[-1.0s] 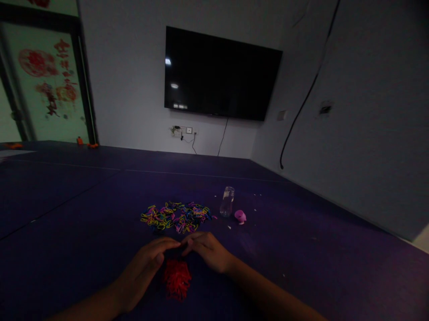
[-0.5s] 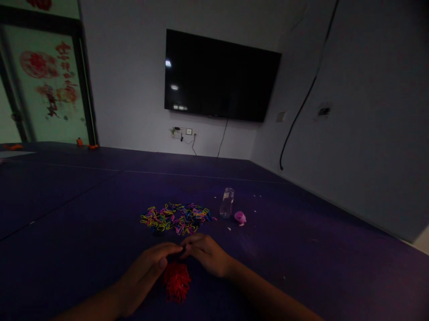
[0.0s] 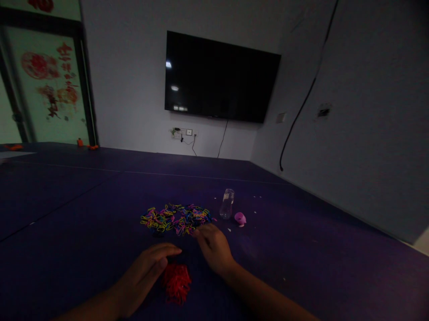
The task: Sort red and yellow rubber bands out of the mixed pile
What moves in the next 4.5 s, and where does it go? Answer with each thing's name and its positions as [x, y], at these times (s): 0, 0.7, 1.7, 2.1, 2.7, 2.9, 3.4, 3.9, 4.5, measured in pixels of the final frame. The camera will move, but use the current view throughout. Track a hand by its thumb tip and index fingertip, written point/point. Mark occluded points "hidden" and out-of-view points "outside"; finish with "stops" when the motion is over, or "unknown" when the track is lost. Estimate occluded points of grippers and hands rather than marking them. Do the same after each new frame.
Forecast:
yellow rubber band: hidden hidden hidden hidden hidden hidden hidden [209, 223] [209, 277]
left hand: [165, 261]/[178, 253] [168, 263]/[180, 257] [170, 261]/[182, 259] [171, 262]/[183, 261] [172, 261]/[183, 263] [173, 262]/[184, 263] [163, 253]/[175, 259] [166, 245]/[174, 256] [166, 251]/[174, 259]
right hand: [195, 232]/[190, 240] [187, 247]/[182, 234] [193, 239]/[187, 242] [196, 237]/[191, 234] [200, 233]/[195, 238] [201, 230]/[194, 234] [205, 229]/[205, 229] [210, 225]/[208, 229] [215, 272]/[215, 280]

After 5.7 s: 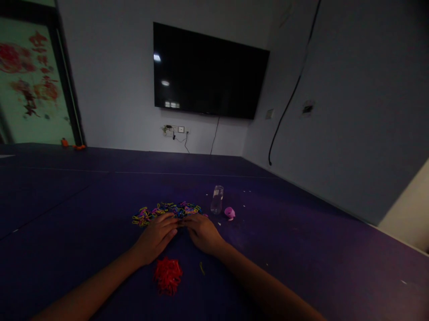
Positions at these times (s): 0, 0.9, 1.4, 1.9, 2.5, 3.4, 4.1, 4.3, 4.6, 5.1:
left hand: [177, 232]/[184, 229] [174, 229]/[178, 230] [177, 235]/[183, 231] [176, 239]/[185, 230] [176, 240]/[187, 230] [174, 240]/[181, 240] [175, 237]/[182, 239] [176, 237]/[183, 238] [179, 240]/[186, 235] [177, 234]/[182, 227]
right hand: [190, 231]/[179, 227] [186, 237]/[177, 233] [185, 239]/[177, 232] [187, 233]/[181, 233] [187, 231]/[182, 221] [194, 237]/[179, 234] [189, 238]/[181, 242] [190, 238]/[183, 243] [199, 241]/[193, 247] [198, 238]/[190, 241]

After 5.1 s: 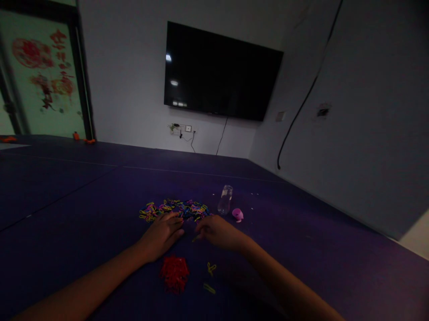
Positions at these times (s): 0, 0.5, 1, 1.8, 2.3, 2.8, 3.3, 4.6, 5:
yellow rubber band: [210, 289] [210, 289] [209, 289] [212, 276] stops
yellow rubber band: [196, 238] [210, 265] hidden hidden hidden hidden hidden hidden hidden
left hand: [183, 232]/[187, 225] [183, 232]/[186, 224] [183, 231]/[186, 224] [185, 238]/[192, 231] [182, 230]/[184, 226] [176, 224]/[181, 221] [156, 215]/[155, 206] [163, 219]/[163, 217] [160, 218]/[163, 218]
right hand: [204, 237]/[195, 240] [213, 256]/[208, 267] [214, 293]/[204, 269] [206, 224]/[197, 220] [204, 229]/[195, 224] stops

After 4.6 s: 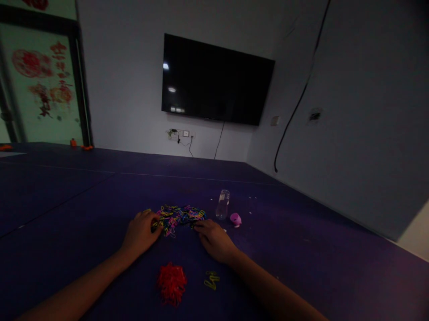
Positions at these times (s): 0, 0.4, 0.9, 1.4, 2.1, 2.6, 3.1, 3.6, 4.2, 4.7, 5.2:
left hand: [160, 226]/[160, 224] [157, 225]/[160, 225] [162, 222]/[166, 222] [163, 220]/[165, 222] [163, 220]/[164, 222] [164, 222]/[167, 224] [162, 222]/[165, 225] [159, 217]/[160, 217] [159, 221]/[161, 222] [159, 223]/[161, 226] [156, 216]/[159, 216]

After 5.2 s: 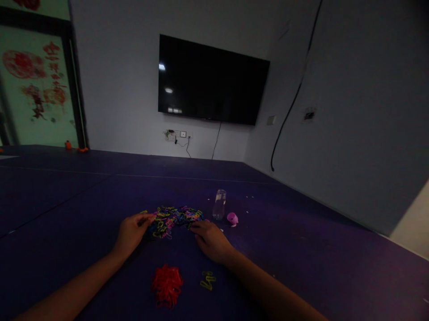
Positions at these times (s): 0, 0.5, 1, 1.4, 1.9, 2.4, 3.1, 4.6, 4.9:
small bunch of yellow rubber bands: hidden hidden [158, 215] [155, 214] [167, 220] [178, 239] [198, 257] hidden hidden
left hand: [153, 218]/[156, 217] [158, 220]/[162, 219] [156, 219]/[160, 217] [155, 218]/[159, 218] [164, 224]/[168, 223] [181, 243]/[176, 242] [164, 229]/[167, 227] [161, 227]/[164, 226] [159, 228]/[164, 228]
right hand: [197, 237]/[188, 234] [197, 237]/[188, 234] [197, 237]/[187, 233] [197, 237]/[187, 233] [196, 231]/[188, 221] [176, 248]/[170, 242] [195, 260]/[192, 257] [206, 292]/[194, 285] [206, 285]/[194, 279]

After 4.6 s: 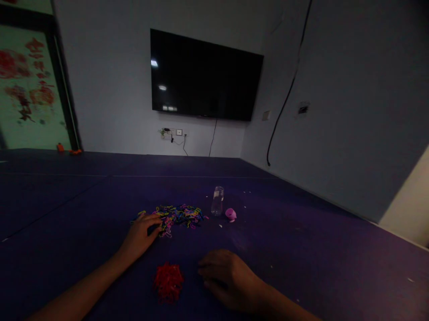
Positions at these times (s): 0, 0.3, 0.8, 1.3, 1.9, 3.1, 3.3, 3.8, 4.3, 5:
small bunch of yellow rubber bands: hidden hidden hidden hidden [164, 214] [160, 219] [160, 220] [161, 219] [158, 223] [176, 218]
left hand: [161, 226]/[164, 225] [159, 227]/[163, 227] [159, 223]/[161, 226] [156, 219]/[158, 225] [158, 221]/[161, 228] [158, 226]/[163, 229] [158, 225]/[163, 229] [159, 226]/[163, 229] [157, 230]/[161, 234] [154, 223]/[153, 228]
right hand: [207, 286]/[195, 280] [207, 279]/[195, 275] [189, 228]/[178, 226] [165, 230]/[157, 232] [173, 216]/[167, 214] unknown

